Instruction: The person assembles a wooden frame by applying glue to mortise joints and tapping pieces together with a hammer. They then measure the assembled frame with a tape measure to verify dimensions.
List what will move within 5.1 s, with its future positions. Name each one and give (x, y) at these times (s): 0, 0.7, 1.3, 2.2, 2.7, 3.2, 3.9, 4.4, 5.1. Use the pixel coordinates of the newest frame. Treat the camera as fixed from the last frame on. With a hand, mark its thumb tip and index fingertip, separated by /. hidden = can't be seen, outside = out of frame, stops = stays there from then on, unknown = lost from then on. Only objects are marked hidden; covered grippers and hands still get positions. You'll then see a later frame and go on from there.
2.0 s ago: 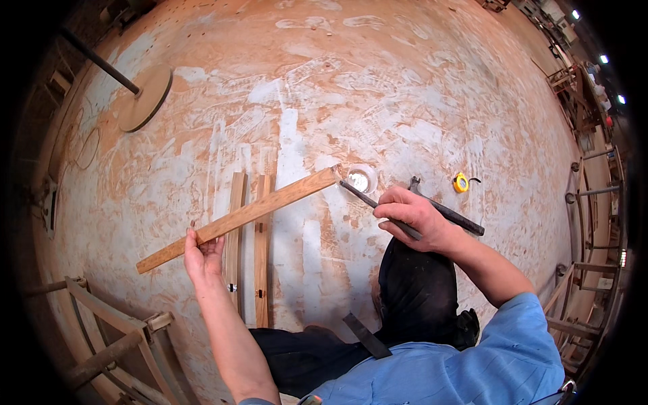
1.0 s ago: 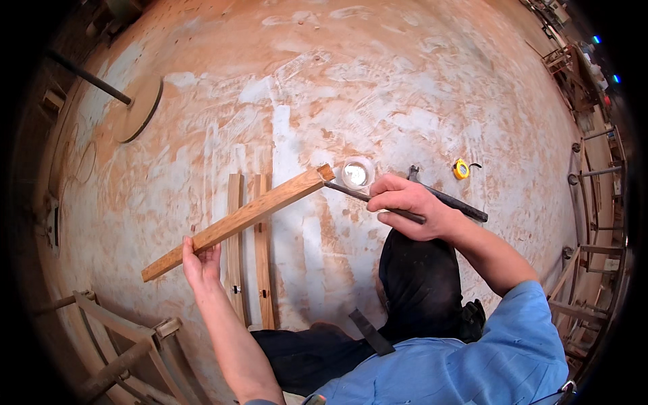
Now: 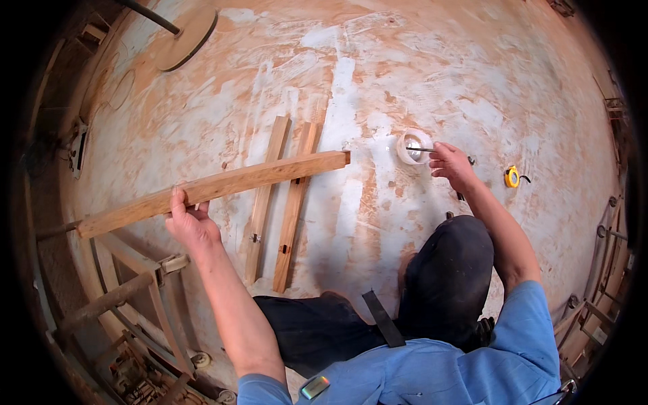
wooden rail with tenons: (215, 187) (183, 201) (173, 200) (167, 192) (167, 206) (175, 194) (190, 180) (186, 187) (160, 176)
black claw hammer: (461, 192) (479, 196) (478, 189) (476, 207) (470, 204) (470, 205) (470, 206) (549, 200) hidden
left hand: (176, 190)/(177, 187) (172, 207)/(161, 188) (166, 187)/(170, 186) (151, 189)/(147, 180) (145, 197)/(144, 182) (151, 188)/(151, 175) (169, 168)/(160, 161) (248, 169)/(213, 159) (177, 149)/(150, 136)
right hand: (438, 143)/(433, 146) (477, 204)/(485, 195) (488, 207)/(493, 197) (471, 238)/(477, 235) (481, 235)/(484, 229) (479, 237)/(480, 231) (480, 239)/(481, 237) (540, 208)/(539, 214) unknown

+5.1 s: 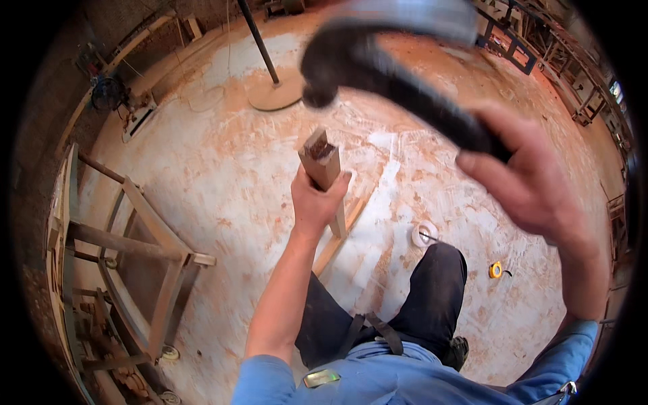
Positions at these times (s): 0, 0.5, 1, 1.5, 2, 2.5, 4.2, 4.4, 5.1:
wooden rail with tenons: (326, 180) (327, 173) (324, 172) (321, 174) (323, 174) (325, 176) (349, 171) (352, 172) (298, 242)
black claw hammer: (430, 101) (474, 74) (463, 65) (572, 163) (549, 159) (432, 91) hidden hidden (480, 306)
left hand: (346, 174)/(328, 161) (348, 170)/(331, 161) (346, 169)/(328, 159) (342, 173)/(324, 163) (343, 174)/(326, 163) (346, 176)/(329, 163) (364, 182)/(345, 162) (368, 184)/(350, 164) (296, 237)/(288, 229)
right hand: (471, 151)/(463, 113) (443, 126)/(446, 100) (431, 111)/(439, 74) (435, 101)/(445, 69) (428, 91)/(441, 61) (419, 122)/(430, 87) (448, 213)/(451, 204) (468, 260)/(471, 257) (458, 335)/(465, 340)

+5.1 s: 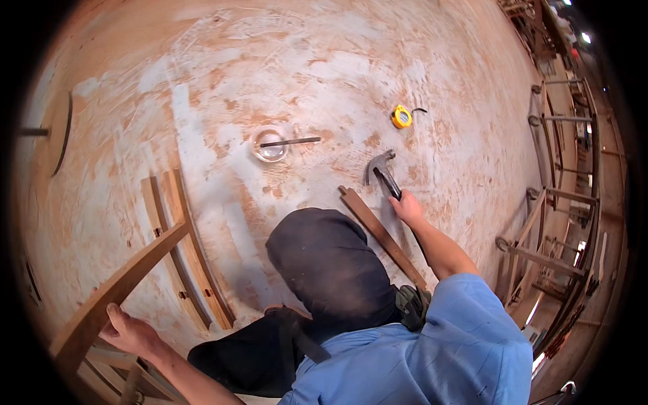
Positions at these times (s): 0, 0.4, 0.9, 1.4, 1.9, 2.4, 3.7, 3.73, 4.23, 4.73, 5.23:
wooden rail with tenons: (124, 281) (105, 299) stops
wooden rail with tenons: (383, 237) (372, 230) (358, 166) (152, 152) (194, 228) (204, 239) (211, 234) (211, 234) (209, 238) (204, 242) (203, 245)
black claw hammer: (393, 187) (366, 231) stops
left hand: (105, 304)/(99, 297) (118, 294)/(105, 290) (194, 277)/(170, 263) (188, 233)/(172, 215) (198, 294)/(186, 279) (205, 292)/(190, 284) (207, 289)/(203, 279) (207, 289)/(203, 279) (207, 285)/(191, 273) (199, 286)/(183, 272) (205, 289)/(186, 285)
right hand: (390, 198)/(401, 197) (366, 234)/(373, 223) (354, 190)/(356, 158) (192, 156)/(213, 148) (278, 135)/(276, 135) (278, 143)/(276, 141) (288, 143)/(282, 144) (288, 146)/(281, 147) (296, 126)/(291, 131) (287, 125)/(284, 130) (275, 130)/(277, 135)

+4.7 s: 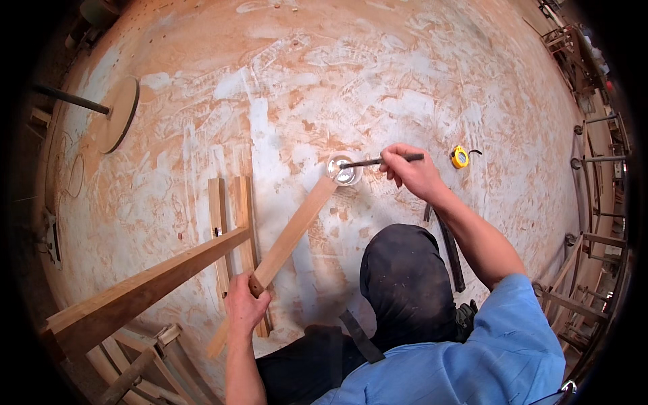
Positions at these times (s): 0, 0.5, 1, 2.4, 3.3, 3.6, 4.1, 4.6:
wooden rail with tenons: (280, 251) (276, 254) (278, 245) (281, 248) (229, 359) (200, 357) (215, 318) (211, 320)
dark glue brush: (382, 161) (364, 166) (381, 162) (384, 158) (356, 168) (361, 169) (397, 192) (346, 261)
left hand: (265, 292)/(251, 276) (268, 297)/(248, 289) (269, 286)/(251, 279) (262, 287)/(249, 269) outside/(171, 395) (161, 379)/(159, 369) (164, 350)/(169, 332) (161, 350)/(164, 332)
right hand: (386, 155)/(381, 159) (364, 160)/(363, 165) (386, 156)/(381, 161) (384, 153)/(381, 160) (353, 162)/(352, 166) (365, 163)/(360, 168) (424, 166)/(408, 173) (358, 250)/(352, 246)

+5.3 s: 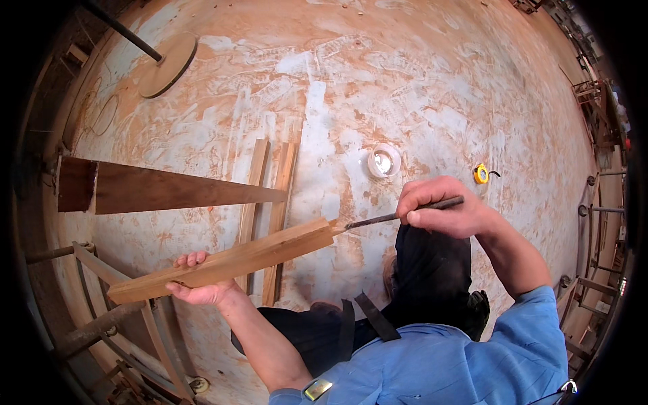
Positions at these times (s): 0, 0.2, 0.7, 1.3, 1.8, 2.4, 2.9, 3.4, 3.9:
wooden rail with tenons: (231, 263) (230, 257) (229, 255) (233, 241) (237, 240) (239, 238) (241, 238) (243, 241) (200, 269)
dark glue brush: (403, 214) (408, 196) (393, 203) (386, 209) (382, 207) (389, 211) (389, 199) (407, 147) (405, 163)
left hand: (169, 282)/(178, 265) (171, 272)/(181, 258) (176, 269)/(184, 254) (187, 255)/(195, 249) (196, 253)/(203, 248) (208, 252)/(210, 247) (209, 250)/(211, 246) (209, 255)/(212, 245) (160, 288)/(174, 257)
right hand: (409, 220)/(403, 219) (416, 191)/(406, 195) (396, 199)/(390, 204) (390, 227)/(383, 213) (389, 223)/(381, 212) (395, 226)/(388, 217) (389, 205)/(383, 201) (411, 142)/(406, 146) (443, 193)/(445, 191)

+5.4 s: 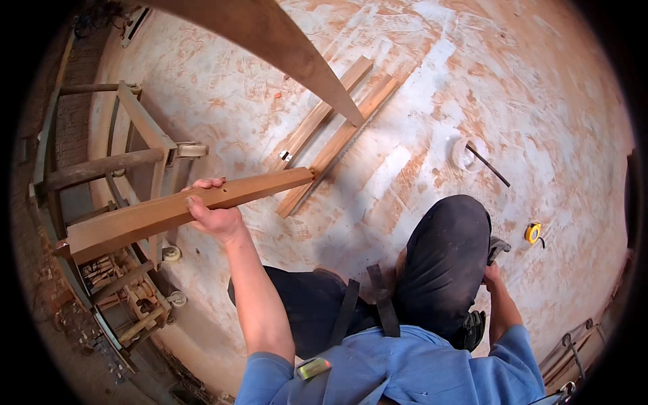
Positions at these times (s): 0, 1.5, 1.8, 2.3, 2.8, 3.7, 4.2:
wooden rail with tenons: (197, 204) (159, 210) (158, 200) (166, 205) (169, 201) (173, 193) (176, 207)
black claw hammer: (495, 258) hidden hidden hidden hidden hidden (40, 250)
left hand: (188, 197)/(193, 188) (168, 209)/(153, 179) (174, 205)/(149, 172) (186, 218)/(156, 181) (189, 217)/(161, 180) (196, 208)/(162, 173) (197, 220)/(169, 184)

